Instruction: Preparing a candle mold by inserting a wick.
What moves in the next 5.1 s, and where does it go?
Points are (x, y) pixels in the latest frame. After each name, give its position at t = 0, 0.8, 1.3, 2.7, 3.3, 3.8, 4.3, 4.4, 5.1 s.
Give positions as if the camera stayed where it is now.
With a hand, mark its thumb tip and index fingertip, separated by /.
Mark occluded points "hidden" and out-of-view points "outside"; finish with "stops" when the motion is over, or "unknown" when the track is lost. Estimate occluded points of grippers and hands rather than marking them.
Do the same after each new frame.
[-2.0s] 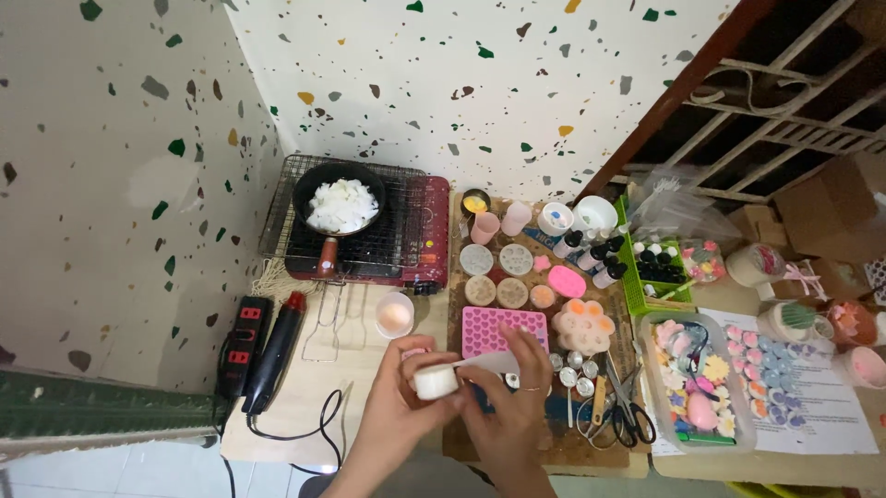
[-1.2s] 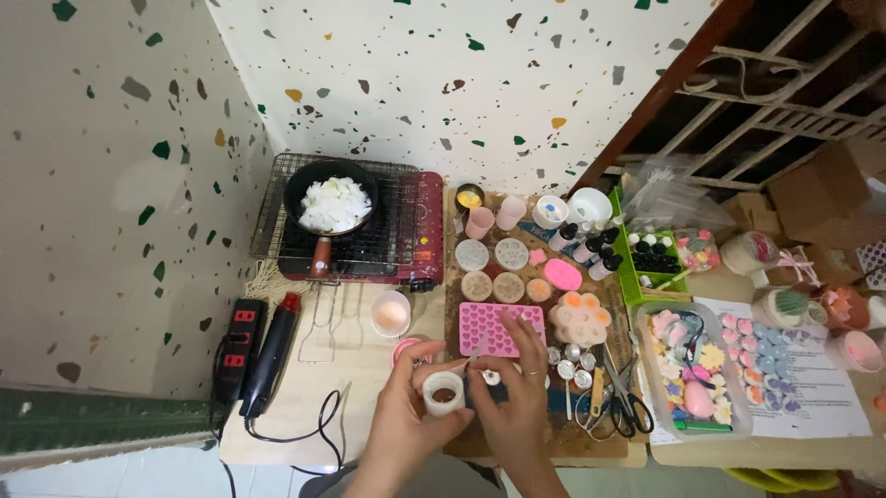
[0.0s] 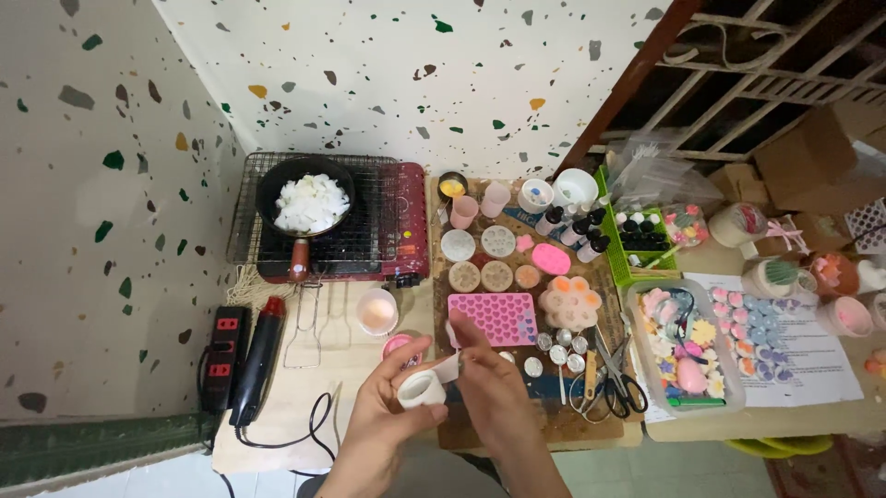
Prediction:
white roll of adhesive dots: (419, 390) (427, 392) (354, 388) (441, 412) (442, 417) (449, 426) (348, 384) (341, 384) (305, 386)
small metal candle mold: (533, 367) (533, 367) (533, 367) (470, 371) (469, 372) (467, 371) (478, 397) (471, 395) hidden
left hand: (441, 414)/(430, 343) (449, 412)/(446, 347) (330, 353)/(362, 371) (453, 376)/(465, 372) (457, 379)/(469, 376) (463, 390)/(465, 369) (333, 360)/(350, 350) (327, 364)/(342, 352) (285, 379)/(305, 360)
right hand: (471, 362)/(461, 356) (479, 363)/(461, 343) (541, 358)/(539, 356) (476, 387)/(479, 376) (470, 385)/(475, 373) (471, 382)/(479, 371) (480, 390)/(486, 389) (469, 395)/(475, 396) (416, 361)/(415, 354)

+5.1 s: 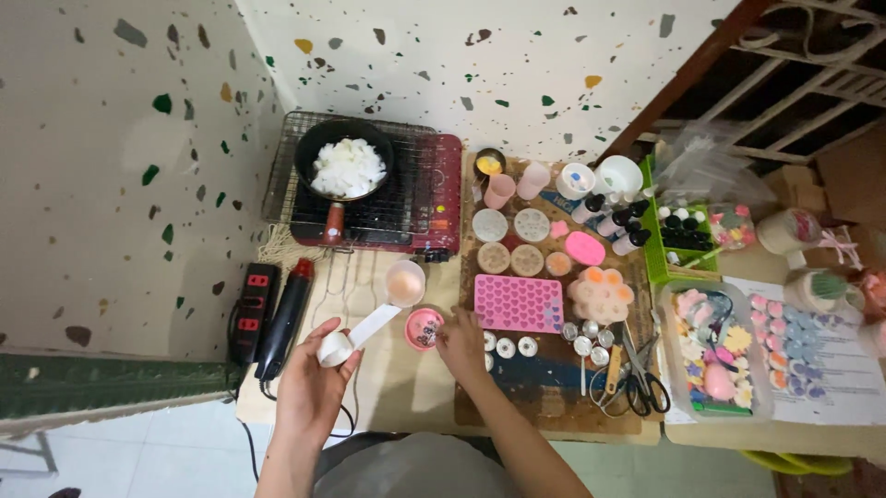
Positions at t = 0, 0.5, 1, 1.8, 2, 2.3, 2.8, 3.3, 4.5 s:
white roll of adhesive dots: (334, 349) (330, 352) (400, 310) (445, 348) (440, 350) (439, 351) (445, 355) (456, 352) (456, 369)
tiny metal wick tab: hidden hidden (409, 376) (481, 341) (495, 338) (484, 338) (476, 338) (479, 330) hidden
left hand: (315, 339)/(335, 323) (310, 341)/(331, 327) (381, 303)/(391, 286) (468, 361)/(451, 300) (458, 366)/(440, 293) (453, 361)/(438, 291) (462, 368)/(443, 297) (473, 361)/(451, 302) (471, 389)/(467, 304)
right hand: (439, 336)/(439, 329) (433, 321)/(438, 315) (421, 377)/(422, 369) (490, 347)/(488, 338) (509, 338)/(501, 333) (492, 342)/(490, 333) (478, 345)/(488, 334) (486, 337)/(494, 325) (506, 353)/(496, 349)

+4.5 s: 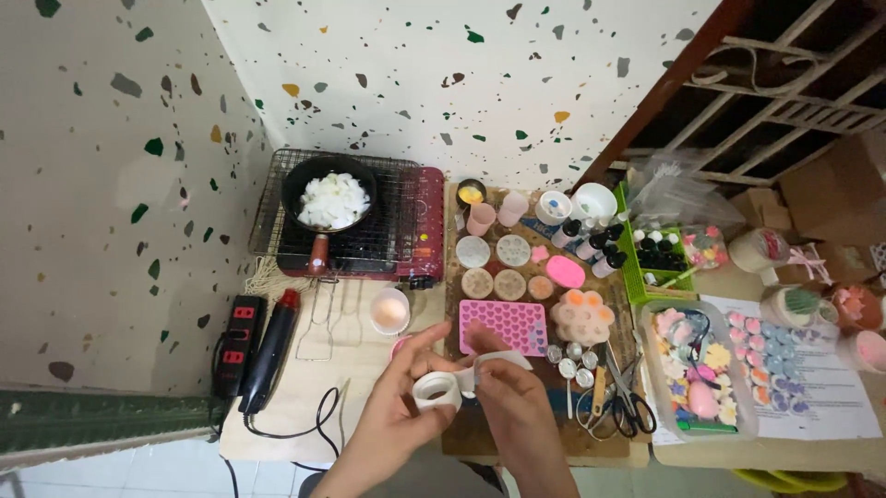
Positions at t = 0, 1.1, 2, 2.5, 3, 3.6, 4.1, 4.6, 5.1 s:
white roll of adhesive dots: (436, 393) hidden (548, 425) (549, 427) (541, 412) (521, 398) (529, 397) (512, 393) (496, 372)
small metal candle mold: (568, 368) (568, 368) (579, 398) (583, 396) (573, 376) (555, 359) (563, 357) (563, 363) (563, 348)
left hand: (452, 412)/(446, 329) (429, 401)/(432, 384) (559, 385)/(587, 382) (568, 391)/(586, 374) (549, 372)/(558, 381) (531, 351)/(547, 363) (541, 348)/(561, 364) (536, 350)/(545, 365) (524, 350)/(532, 343)
right hand: (488, 377)/(478, 373) (541, 382)/(547, 385) (612, 420)/(621, 410) (598, 413)/(605, 395) (586, 383)/(598, 373) (576, 374)/(582, 361) (582, 351)/(586, 340) (564, 387)/(576, 336) (552, 369)/(562, 331)

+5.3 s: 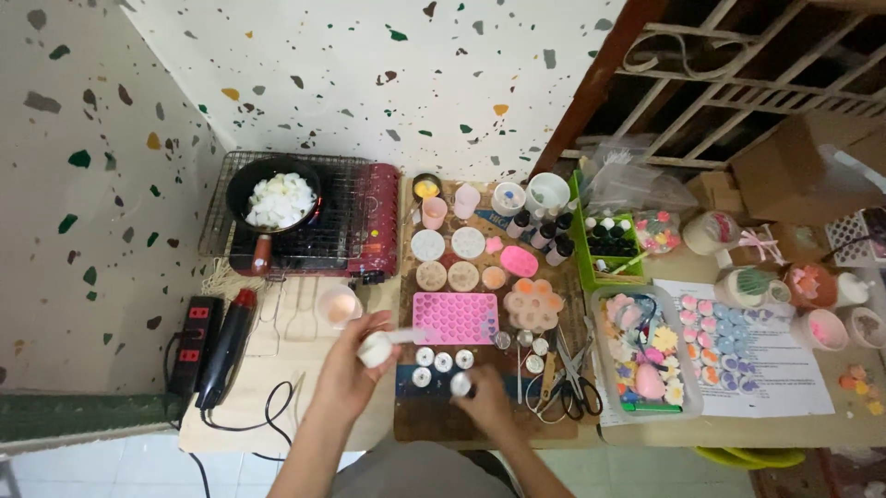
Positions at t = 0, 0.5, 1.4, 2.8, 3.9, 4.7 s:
white roll of adhesive dots: (375, 349) (337, 377) (304, 362) (224, 393) (373, 346) (414, 340)
small metal candle mold: (461, 385) (439, 379) (439, 366) stops
small metal candle mold: (503, 339) (503, 339) (495, 359) (493, 356) hidden hidden
left hand: (368, 316)/(391, 319) (322, 363)/(337, 349) (293, 360)/(297, 345) (214, 388)/(225, 374) (395, 336)/(398, 320) (436, 337)/(424, 329)
right hand: (453, 399)/(464, 377) (432, 393)/(449, 376) (491, 367)/(500, 357) (366, 352)/(358, 348) (408, 352)/(411, 342) (472, 343)/(471, 335)

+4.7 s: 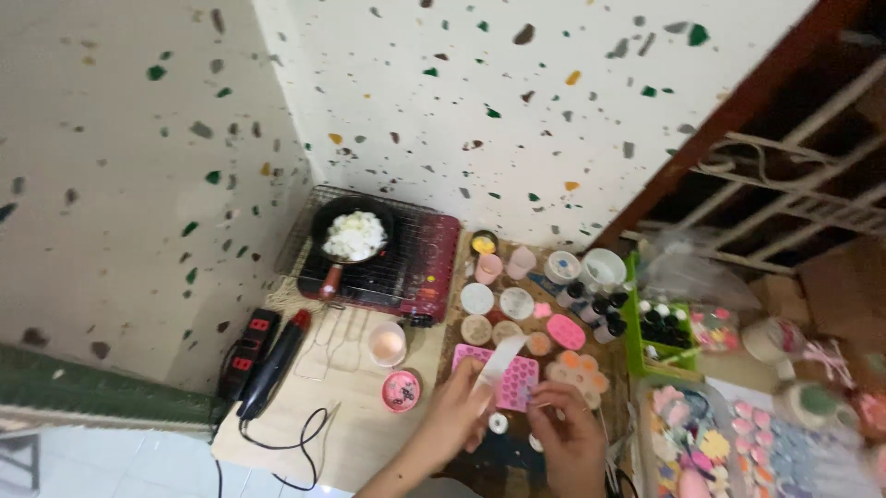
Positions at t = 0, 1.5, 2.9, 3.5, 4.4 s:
white roll of adhesive dots: (479, 397) (497, 432) (496, 426) (497, 421) (470, 452)
tiny metal wick tab: (532, 397) (529, 424) (532, 411) (566, 420) hidden
left hand: (503, 399)/(490, 387) (516, 444)/(516, 390) (514, 445)/(505, 364) (519, 435)/(515, 366) (494, 452)/(499, 441)
right hand: (532, 412)/(533, 404) (534, 436)/(540, 423) (540, 416)/(534, 413) (577, 424)/(561, 422) (543, 438)/(531, 436)

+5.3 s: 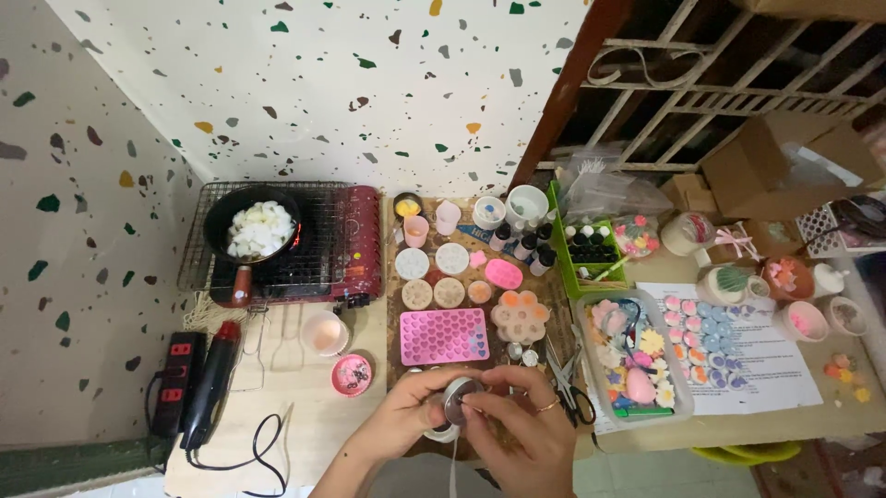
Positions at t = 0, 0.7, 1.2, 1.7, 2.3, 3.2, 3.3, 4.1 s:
white roll of adhesive dots: (442, 427) (440, 416) (435, 409) (434, 387) (429, 372) (447, 402) stops
small metal candle mold: (462, 398) (469, 371) (474, 370) (474, 368) (483, 362) (479, 376) stops
left hand: (435, 415)/(478, 376) (452, 383)/(462, 377) (459, 372)/(475, 367) (461, 370)/(467, 345) (462, 359)/(467, 346) (445, 355)/(483, 360) (452, 362)/(483, 360) (448, 358)/(476, 366)
right hand: (468, 408)/(475, 395) (469, 381)/(477, 370) (488, 366)/(487, 344) (487, 358)/(490, 345) (470, 389)/(488, 336) (464, 405)/(482, 351) (463, 405)/(482, 348) (462, 403)/(474, 352)

